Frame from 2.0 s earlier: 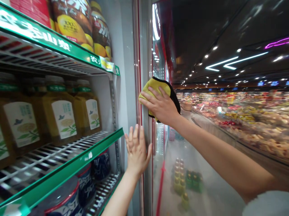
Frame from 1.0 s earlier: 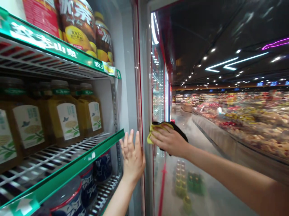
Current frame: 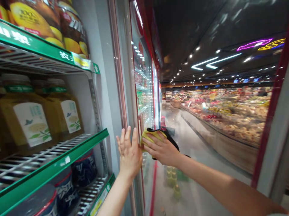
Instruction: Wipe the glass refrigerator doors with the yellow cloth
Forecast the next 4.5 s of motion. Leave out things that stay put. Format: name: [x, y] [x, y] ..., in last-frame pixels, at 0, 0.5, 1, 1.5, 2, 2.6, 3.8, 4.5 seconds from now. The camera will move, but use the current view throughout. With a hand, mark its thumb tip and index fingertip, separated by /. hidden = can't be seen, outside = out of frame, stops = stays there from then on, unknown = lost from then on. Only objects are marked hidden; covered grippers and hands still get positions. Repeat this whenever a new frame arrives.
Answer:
yellow cloth with black trim: [158, 140] [170, 133] [193, 129] [213, 126] [235, 131] [255, 133] outside [261, 140]
left hand: [136, 145]/[136, 129] [144, 145]/[143, 129] [162, 140]/[162, 126] [178, 143]/[181, 129] [193, 148]/[199, 133] [228, 157]/[233, 138] [239, 157]/[247, 140] [215, 169]/[218, 150]
right hand: [150, 151]/[142, 145] [162, 141]/[154, 133] [182, 134]/[176, 125] [201, 131]/[195, 119] [222, 135]/[218, 123] [247, 137]/[244, 120] outside [242, 146]/[247, 132]

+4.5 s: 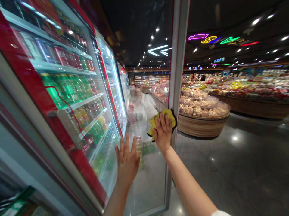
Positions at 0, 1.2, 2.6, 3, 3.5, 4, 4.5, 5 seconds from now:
yellow cloth with black trim: [163, 123] [143, 146] [109, 155] [99, 153] [93, 153] [83, 159] [87, 165] [93, 161]
left hand: [136, 152]/[135, 137] [109, 164]/[104, 150] [80, 184]/[72, 169] [68, 194]/[60, 177] [51, 201]/[37, 187] [45, 203]/[33, 187] [51, 203]/[42, 185] [58, 203]/[55, 182]
right hand: [154, 129]/[154, 119] [137, 151]/[129, 147] [105, 161]/[90, 162] [93, 162]/[77, 159] [88, 159]/[71, 154] [71, 167]/[60, 161] [73, 179]/[68, 176] [86, 173]/[75, 168]

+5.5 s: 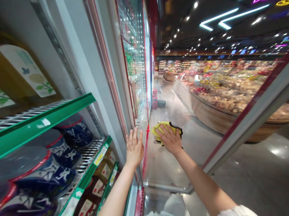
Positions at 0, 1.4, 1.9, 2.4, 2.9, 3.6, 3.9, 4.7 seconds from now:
yellow cloth with black trim: [167, 132] [198, 129] [209, 136] [207, 139] [200, 143] [217, 138] [212, 148] [207, 141]
left hand: [139, 144]/[141, 132] [159, 138]/[162, 129] [169, 141]/[176, 133] [170, 137]/[175, 128] [167, 133]/[171, 125] [185, 147]/[189, 143] [186, 149]/[189, 144] [183, 147]/[187, 145]
right hand: [162, 137]/[157, 132] [188, 131]/[190, 123] [201, 135]/[208, 127] [203, 139]/[209, 132] [200, 143]/[200, 136] [214, 139]/[216, 133] [211, 146]/[211, 141] [200, 138]/[208, 133]

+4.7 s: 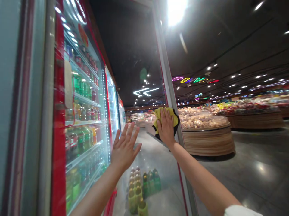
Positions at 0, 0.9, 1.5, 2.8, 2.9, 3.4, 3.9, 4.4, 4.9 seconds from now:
yellow cloth with black trim: [166, 121] [154, 120] [135, 134] [118, 132] [107, 150] [94, 166] [86, 168] [61, 116] [68, 206]
left hand: [141, 143]/[139, 127] [137, 150]/[136, 130] [110, 167]/[100, 148] [77, 204]/[60, 179] [75, 205]/[58, 180] outside/[44, 191] unknown
right hand: [158, 122]/[161, 111] [146, 122]/[145, 112] [127, 143]/[120, 133] [105, 143]/[96, 135] [91, 168]/[79, 161] [75, 185]/[60, 186] [60, 193]/[50, 192] [33, 128]/[21, 117] outside

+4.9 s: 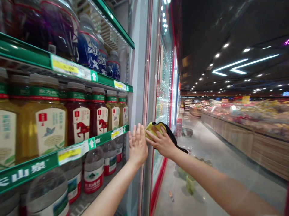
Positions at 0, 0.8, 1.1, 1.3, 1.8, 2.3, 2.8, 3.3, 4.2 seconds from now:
yellow cloth with black trim: [161, 134] [165, 151] [175, 124] [172, 150] [183, 150] [189, 141] [206, 148] [232, 141] [274, 178]
left hand: [142, 142]/[143, 126] [146, 146]/[148, 130] [150, 145]/[153, 128] [151, 146]/[155, 130] [159, 146]/[164, 131] [165, 143]/[169, 129] [175, 144]/[178, 130] [190, 146]/[193, 133] [202, 157]/[206, 142]
right hand: [153, 145]/[144, 139] [160, 159]/[152, 151] [167, 131]/[162, 121] [167, 158]/[158, 151] [178, 157]/[168, 149] [182, 146]/[175, 136] [199, 152]/[192, 141] [219, 145]/[214, 132] [262, 176]/[256, 161]

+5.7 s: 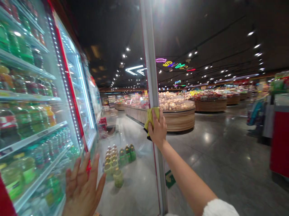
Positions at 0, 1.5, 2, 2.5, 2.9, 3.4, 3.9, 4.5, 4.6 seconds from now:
yellow cloth with black trim: [153, 121] [150, 162] [149, 170] [143, 169] [127, 179] [117, 194] [112, 208] outside [108, 202]
left hand: [103, 175]/[99, 159] [96, 214]/[87, 194] outside/[77, 205] outside/[74, 211] outside/[72, 214] outside outside outside outside
right hand: [151, 122]/[153, 109] [146, 162]/[143, 152] [145, 172]/[139, 164] [137, 174]/[130, 166] [121, 187]/[109, 184] [111, 205]/[96, 207] outside outside outside

